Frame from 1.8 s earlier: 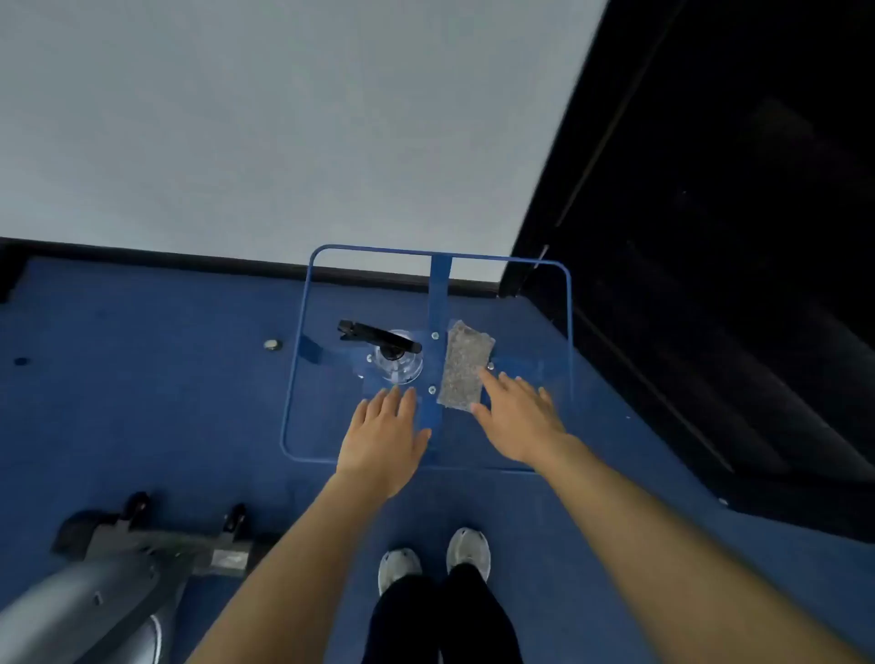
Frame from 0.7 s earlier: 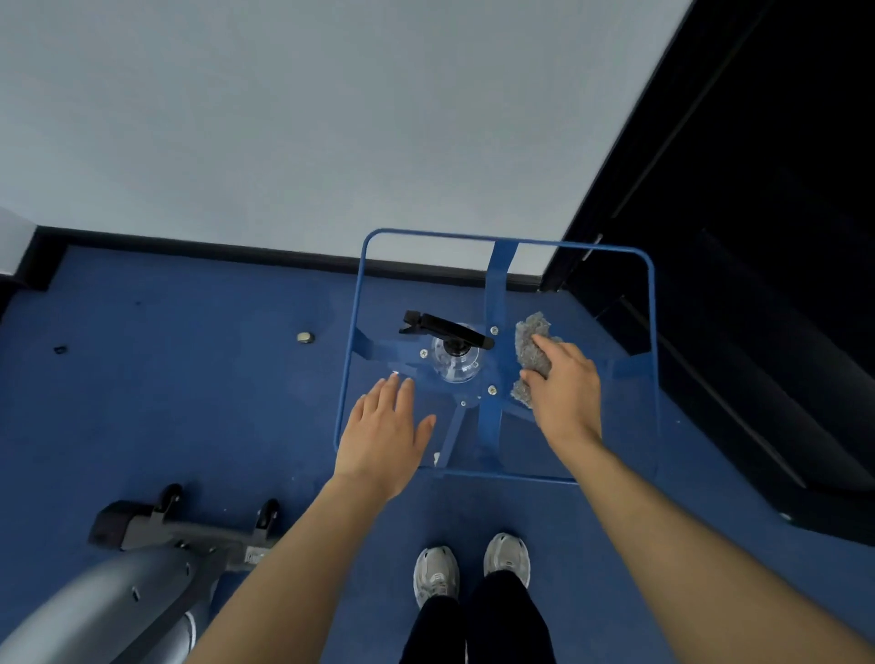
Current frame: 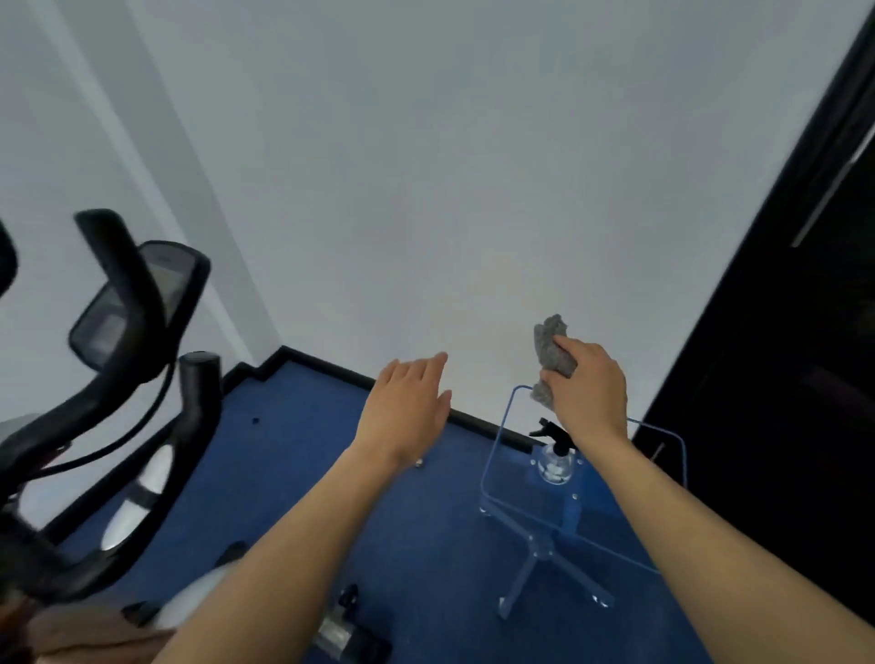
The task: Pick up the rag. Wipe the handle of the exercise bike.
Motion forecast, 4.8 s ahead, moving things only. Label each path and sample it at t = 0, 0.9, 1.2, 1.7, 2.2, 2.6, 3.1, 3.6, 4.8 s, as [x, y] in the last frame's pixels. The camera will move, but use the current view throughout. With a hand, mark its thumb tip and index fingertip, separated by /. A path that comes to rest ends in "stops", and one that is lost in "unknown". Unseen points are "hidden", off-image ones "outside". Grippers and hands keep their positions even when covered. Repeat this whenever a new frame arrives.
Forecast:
gray rag: [552, 356] [177, 268] [124, 271] [94, 264] [114, 283] [126, 326] [112, 295] [108, 304] [67, 415]
left hand: [449, 383]/[443, 343] [69, 243]/[87, 204] [49, 219]/[90, 207] outside/[67, 200] outside/[74, 202] [42, 221]/[78, 204] [83, 237]/[71, 205] [88, 235]/[63, 206] [116, 285]/[73, 209]
right hand: [549, 366]/[554, 332] [132, 256]/[165, 214] [75, 255]/[127, 213] [43, 247]/[94, 224] [97, 273]/[103, 263] [117, 314]/[119, 322] [85, 270]/[110, 258] [111, 282]/[90, 308] [69, 424]/[68, 392]

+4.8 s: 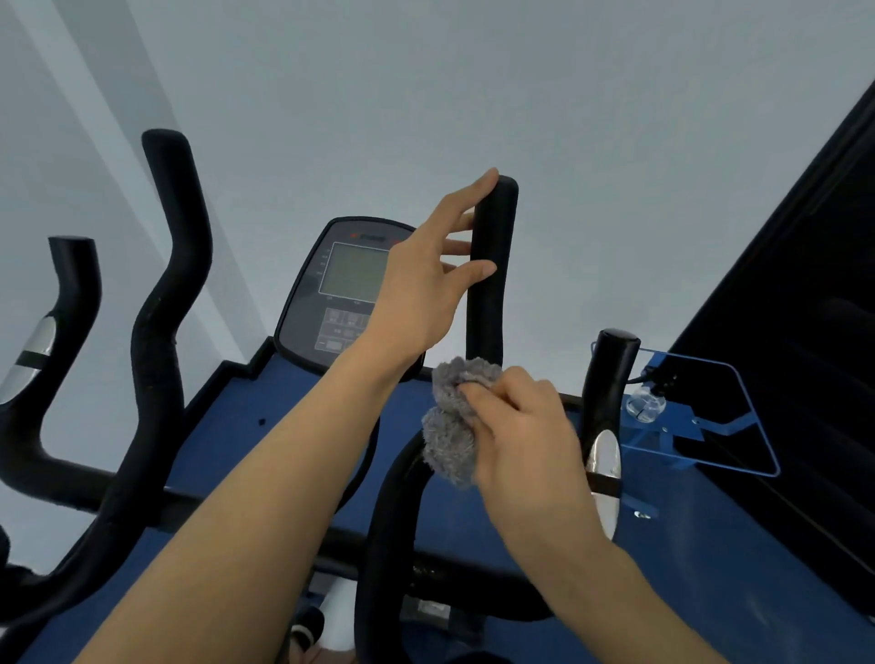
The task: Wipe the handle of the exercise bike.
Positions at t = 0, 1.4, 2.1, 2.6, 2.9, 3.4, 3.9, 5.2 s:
gray rag: [455, 418] [450, 434] [457, 415] [448, 435] [440, 434] [392, 492] [412, 482] [395, 531]
left hand: [483, 264]/[488, 174] [488, 277]/[493, 177] [413, 460]/[426, 420] [391, 481]/[403, 434] [305, 512]/[325, 463] [315, 516]/[336, 465] [308, 530]/[320, 481] [302, 537]/[314, 473]
right hand: [477, 425]/[464, 391] [462, 416]/[451, 386] [469, 416]/[460, 383] [457, 420]/[449, 390] [443, 425]/[435, 396] [401, 490]/[394, 461] [416, 449]/[407, 413] [397, 513]/[401, 465]

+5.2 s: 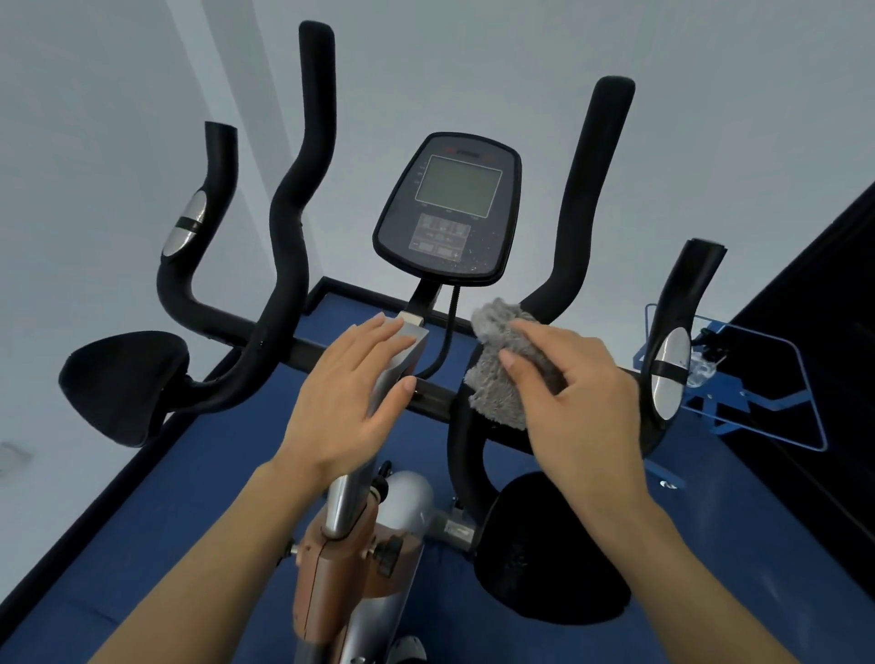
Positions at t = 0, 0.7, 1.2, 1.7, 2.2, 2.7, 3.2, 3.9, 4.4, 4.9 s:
gray rag: [498, 364] [463, 424] [452, 446] [456, 449] [410, 391] [410, 411] [551, 419] [510, 421] [569, 424] [563, 436]
left hand: [412, 372]/[417, 334] [408, 370]/[402, 331] [410, 373]/[399, 336] [383, 367]/[390, 328] [367, 358]/[379, 325] [357, 357]/[377, 327] [426, 350]/[427, 327] [422, 352]/[426, 336] [482, 350]/[483, 322] [501, 343]/[491, 324]
right hand: [501, 349]/[507, 313] [473, 443]/[468, 408] [468, 461]/[456, 432] [465, 439]/[458, 412] [403, 373]/[420, 395] [406, 412]/[392, 394] [553, 382]/[539, 374] [507, 429]/[502, 415] [565, 403]/[566, 398] [566, 428]/[564, 431]

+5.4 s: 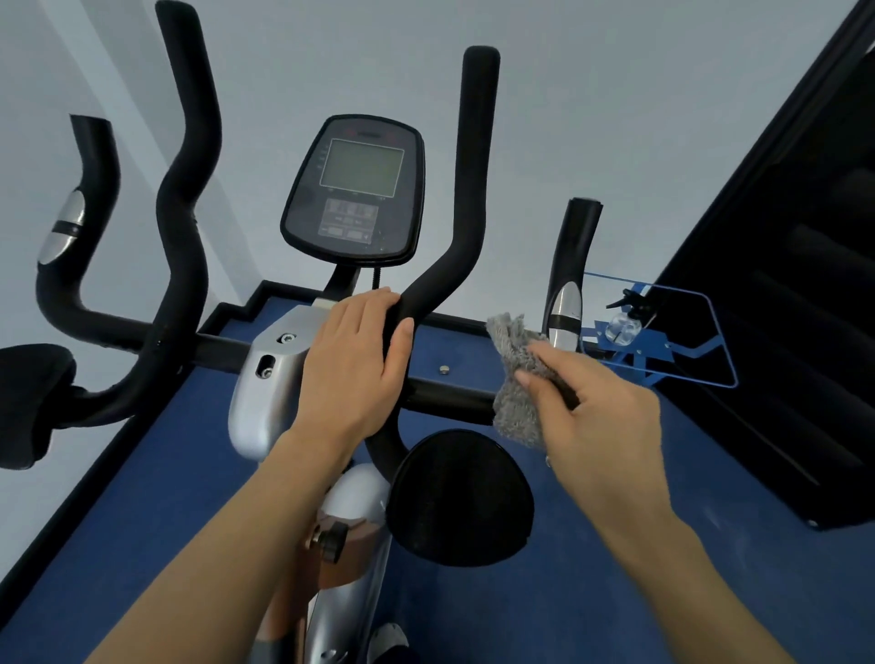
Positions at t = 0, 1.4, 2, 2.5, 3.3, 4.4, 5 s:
gray rag: [518, 379] [562, 392] [563, 410] [557, 346] [558, 289] [577, 220] [575, 310]
left hand: [403, 319]/[394, 297] [419, 329]/[416, 282] [426, 328]/[417, 284] [469, 291]/[453, 252] [467, 290]/[453, 252] [475, 290]/[457, 253] [417, 325]/[400, 287]
right hand: [525, 373]/[524, 346] [569, 400]/[596, 360] [586, 395]/[593, 377] [556, 347]/[573, 317] [559, 285]/[568, 258] [591, 219]/[588, 194] [596, 271]/[583, 258]

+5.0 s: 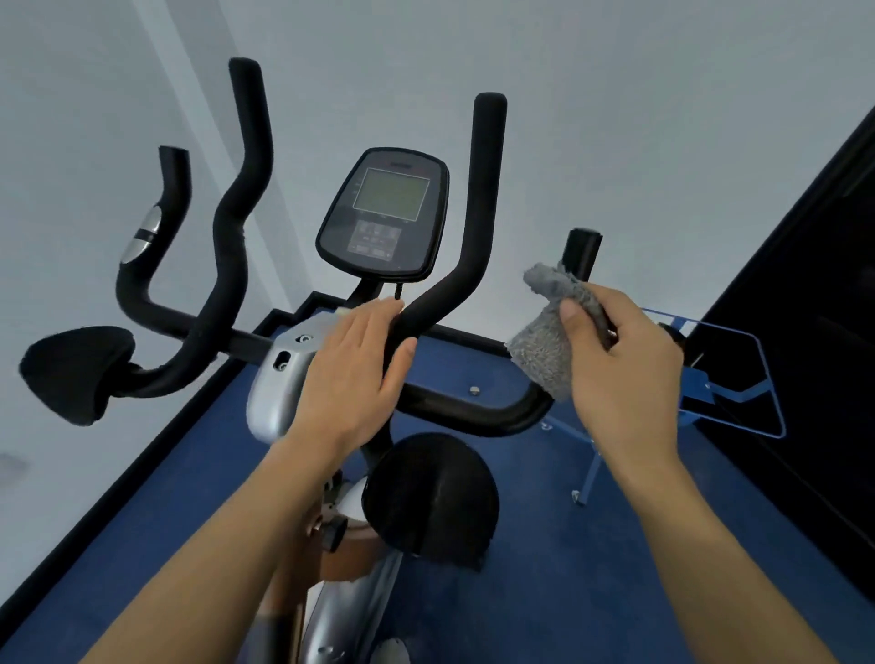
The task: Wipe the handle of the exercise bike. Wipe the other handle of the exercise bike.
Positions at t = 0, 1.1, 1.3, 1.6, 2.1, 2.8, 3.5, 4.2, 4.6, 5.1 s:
gray rag: [550, 333] [398, 498] [389, 484] [395, 537] [435, 499] [372, 471] outside hidden hidden hidden
left hand: [410, 336]/[401, 302] [364, 442]/[334, 359] [363, 443]/[336, 360] [363, 443]/[333, 359] [361, 443]/[331, 358] [304, 425]/[286, 354] unknown
right hand: [570, 298]/[559, 285] [404, 513]/[407, 475] [393, 515]/[395, 474] [421, 543]/[421, 504] [454, 542]/[443, 504] [379, 464]/[387, 426] outside unknown

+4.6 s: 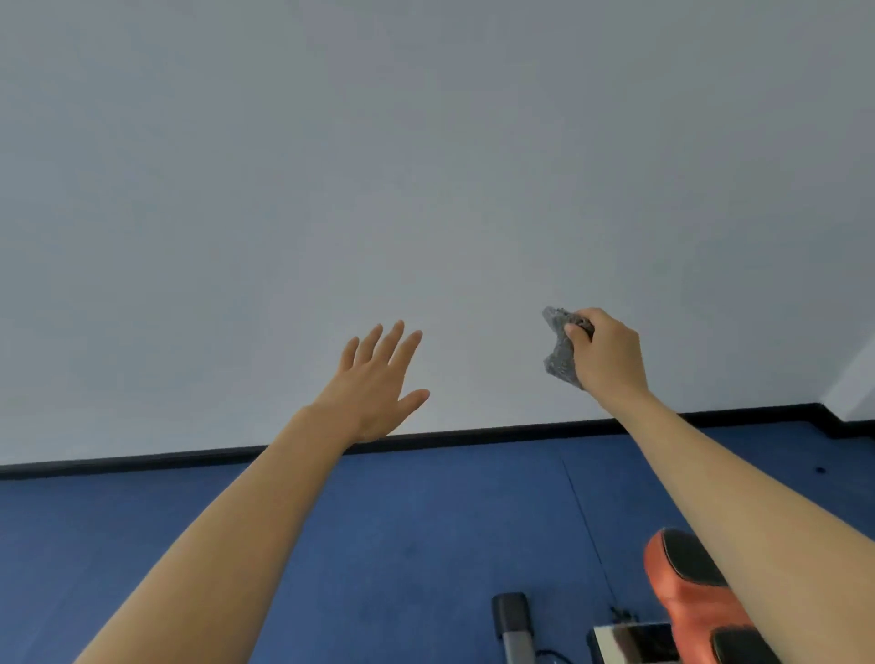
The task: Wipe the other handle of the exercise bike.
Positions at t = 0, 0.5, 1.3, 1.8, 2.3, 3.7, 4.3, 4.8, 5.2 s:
gray rag: [563, 345] [645, 240] outside outside outside outside outside outside outside
left hand: [424, 383]/[416, 323] [556, 226]/[559, 190] outside outside outside outside outside outside outside
right hand: [573, 322]/[566, 325] [660, 223]/[653, 230] outside outside outside outside outside outside outside

